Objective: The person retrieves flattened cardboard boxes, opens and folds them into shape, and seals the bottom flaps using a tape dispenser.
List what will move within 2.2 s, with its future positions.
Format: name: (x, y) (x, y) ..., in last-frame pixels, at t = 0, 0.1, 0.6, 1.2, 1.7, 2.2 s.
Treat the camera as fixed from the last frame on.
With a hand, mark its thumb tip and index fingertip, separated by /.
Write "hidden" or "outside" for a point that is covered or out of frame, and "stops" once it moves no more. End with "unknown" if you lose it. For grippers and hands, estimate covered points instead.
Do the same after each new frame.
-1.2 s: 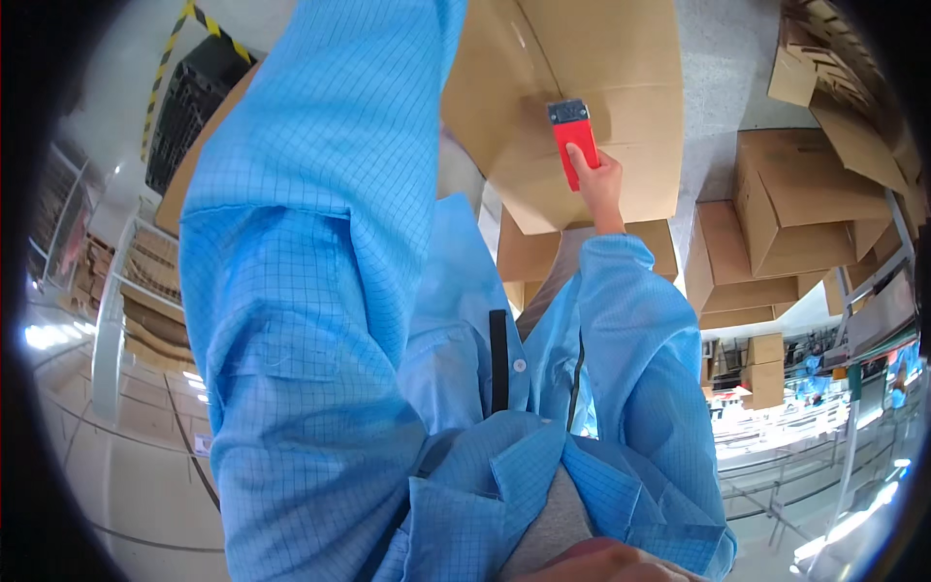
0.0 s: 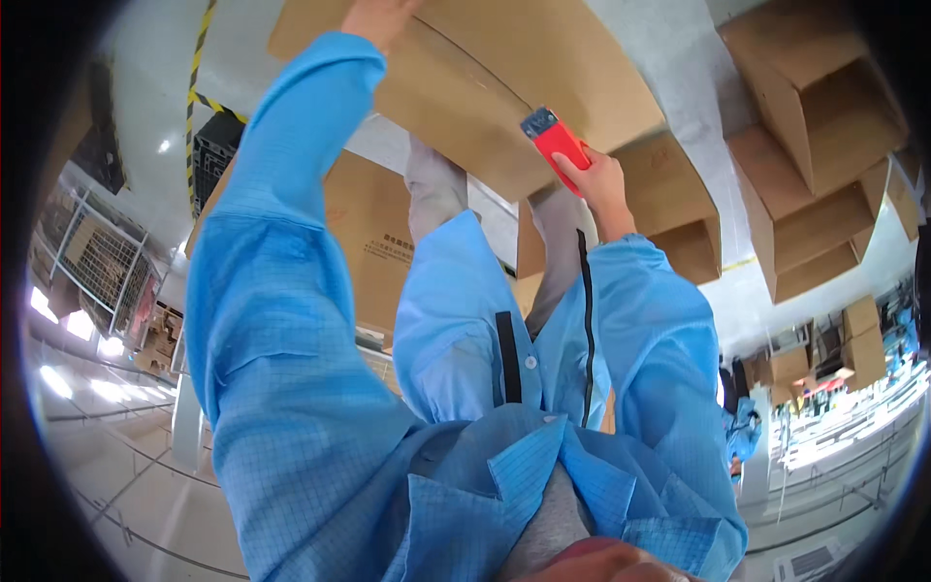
red tape dispenser: (557, 147) (600, 186) (602, 205) (594, 188) stops
large brown cardboard box: (473, 65) (499, 76) (502, 86) (490, 80) stops
left hand: (418, 34)/outside (404, 42)/outside (399, 43)/outside (563, 157)/(594, 162) (559, 164)/(590, 170) (549, 173)/(581, 170)
right hand: (557, 153)/(575, 144) (599, 201)/(613, 195) (603, 216)/(610, 212) (596, 198)/(602, 197) (604, 207)/(610, 200) (597, 202)/(605, 215)

